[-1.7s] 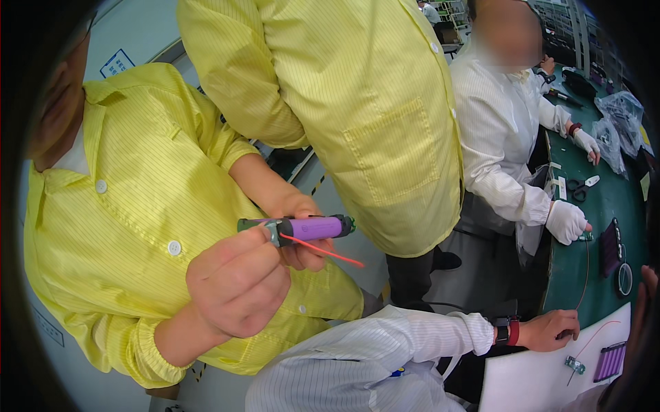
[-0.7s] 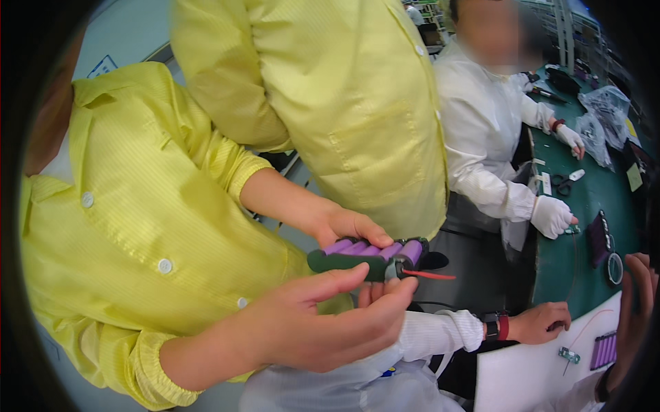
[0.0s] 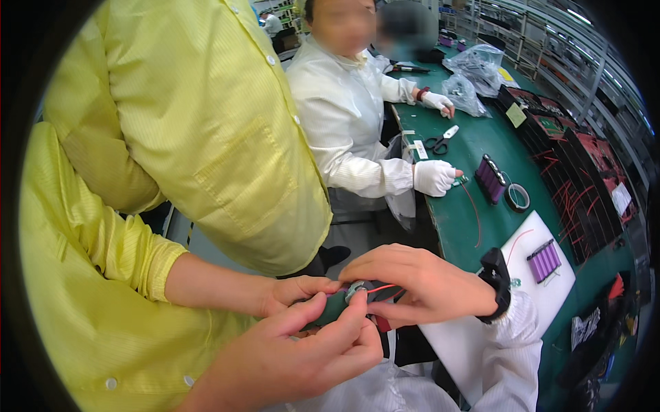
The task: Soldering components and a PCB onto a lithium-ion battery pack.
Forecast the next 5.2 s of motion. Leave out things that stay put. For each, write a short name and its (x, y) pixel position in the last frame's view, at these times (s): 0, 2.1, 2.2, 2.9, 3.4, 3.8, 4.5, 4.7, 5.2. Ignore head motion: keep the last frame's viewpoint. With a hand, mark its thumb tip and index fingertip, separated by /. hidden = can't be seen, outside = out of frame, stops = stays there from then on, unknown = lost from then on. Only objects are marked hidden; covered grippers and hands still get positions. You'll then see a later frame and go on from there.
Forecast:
purple battery pack with green PCB and red wire: (345, 301) (552, 305) (533, 291) (527, 295) (517, 298) (536, 299) (542, 296) (542, 311) (511, 322)
left hand: (322, 309)/(344, 320) (446, 299)/(465, 266) (453, 281)/(473, 244) (480, 261)/(494, 268) (495, 275)/(503, 291) (490, 275)/(513, 271) (501, 280)/(520, 296) (488, 296)/(511, 288) (509, 315)/(534, 311)
right hand: (375, 311)/(350, 271) (532, 279)/(528, 269) (534, 281)/(529, 277) (516, 306)/(539, 261) (506, 328)/(522, 318) (525, 328)/(545, 323) (527, 331)/(546, 320) (527, 340)/(548, 330) (499, 355)/(506, 348)

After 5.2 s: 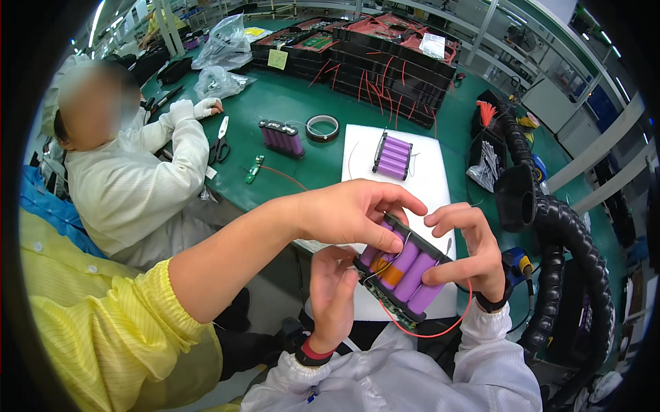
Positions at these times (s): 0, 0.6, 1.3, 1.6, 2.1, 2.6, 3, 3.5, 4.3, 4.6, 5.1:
purple battery pack with green PCB and red wire: (402, 271) (406, 275) (383, 270) (384, 269) (387, 269) (404, 262) (392, 265) (392, 264) (406, 264) stops
soldering iron: (529, 282) (529, 282) (529, 282) (529, 282) (529, 282) (529, 282) (529, 282) (529, 293) (459, 313) (428, 317) (419, 311)
left hand: (398, 250)/(422, 217) (372, 286)/(395, 276) (369, 280)/(366, 265) (372, 282)/(369, 267) (346, 298)/(343, 273) (348, 303)/(358, 279) (357, 282)/(352, 272) (355, 281)/(351, 272) (369, 287)/(366, 277) stops
right hand: (426, 286)/(426, 280) (428, 270)/(423, 263) (394, 278)/(378, 259) (394, 278)/(389, 263) (391, 281)/(389, 249) (531, 340)/(519, 335) (517, 299)/(519, 293) (524, 293)/(530, 295) (434, 355)/(454, 338) (414, 340)/(430, 315) (407, 325)/(424, 307)

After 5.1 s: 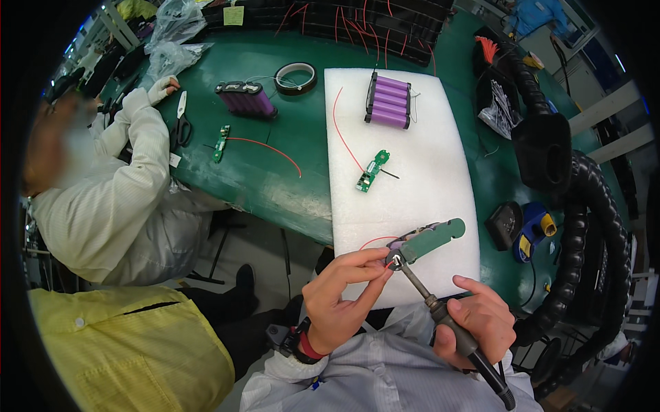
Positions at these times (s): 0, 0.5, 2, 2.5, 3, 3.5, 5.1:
soldering iron: (448, 322) (443, 318) (431, 326) (435, 327) (435, 326) (435, 325) (463, 329)
right hand: (430, 325)/(451, 305) (428, 324)/(446, 304) (420, 332)/(435, 313) (423, 330)/(439, 310) unknown

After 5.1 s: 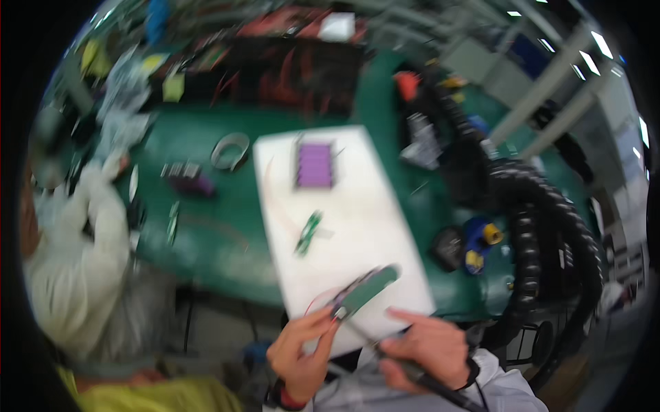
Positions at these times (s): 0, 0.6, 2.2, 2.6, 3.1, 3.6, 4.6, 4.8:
soldering iron: (400, 360) (408, 376) (391, 362) (387, 360) (392, 357) (394, 355) (400, 353) (427, 341)
left hand: (342, 315)/(335, 315) (321, 324)/(317, 322) (338, 328)/(329, 326) (336, 329)/(328, 328) unknown
right hand: (391, 351)/(396, 342) (377, 362)/(382, 350) (381, 366)/(389, 349) (379, 368)/(387, 352) (382, 365)/(390, 347) (386, 364)/(398, 347) (388, 362)/(398, 343) (426, 364)/(437, 330)

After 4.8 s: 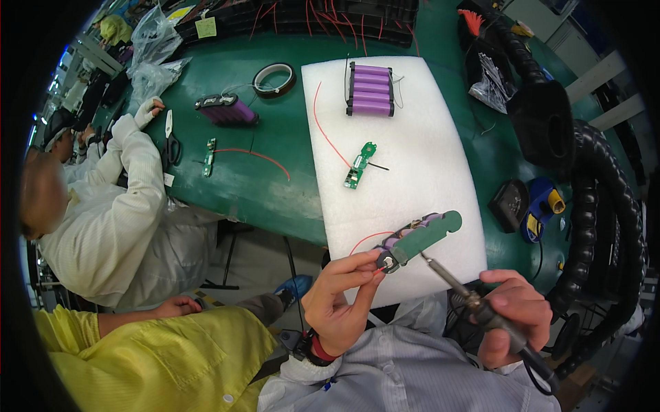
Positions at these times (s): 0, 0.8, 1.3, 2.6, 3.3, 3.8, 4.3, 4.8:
purple battery pack with green PCB and red wire: (418, 239) (415, 241) (405, 243) (80, 186) stops
soldering iron: (485, 313) (550, 262) (562, 222) stops
left hand: (378, 273)/(366, 272) (363, 268)/(351, 268) (362, 269)/(348, 269) (334, 260)/(344, 255) (291, 293)/(294, 288) (204, 298)/(201, 284) (164, 260)/(150, 231) (199, 309)/(165, 297)
right hand: (474, 340)/(495, 300) (540, 247)/(546, 236) (558, 217)/(562, 206) (545, 258)/(555, 233) (534, 263)/(535, 244) (499, 295)/(496, 291) (493, 297)/(479, 300) (482, 294)/(470, 297)

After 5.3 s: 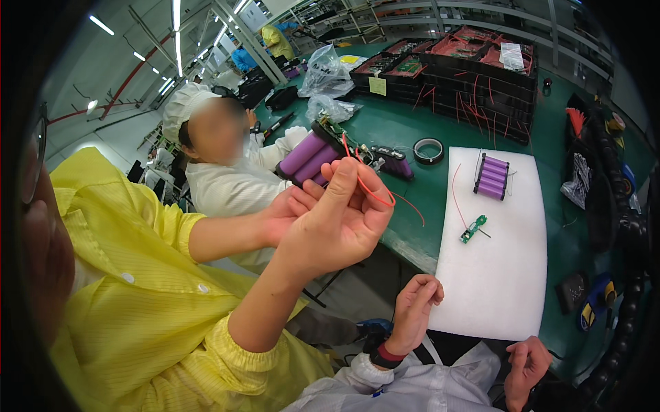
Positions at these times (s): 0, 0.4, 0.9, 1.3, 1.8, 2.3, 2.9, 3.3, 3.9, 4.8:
left hand: (431, 285)/(437, 283) (431, 285)/(436, 284) (430, 285)/(435, 284) (432, 284)/(437, 283) (430, 285)/(435, 284) (432, 284)/(436, 282) (414, 278)/(418, 271) (425, 283)/(425, 267) (424, 292)/(426, 279) (405, 263)/(420, 259)
right hand: (521, 343)/(513, 354) (515, 339)/(508, 350) (513, 338)/(508, 344) (515, 337)/(509, 343) (512, 338)/(506, 349) (511, 337)/(505, 347) (539, 322)/(530, 337) (498, 323)/(502, 317) (578, 343)/(558, 357) (567, 328)/(549, 345)

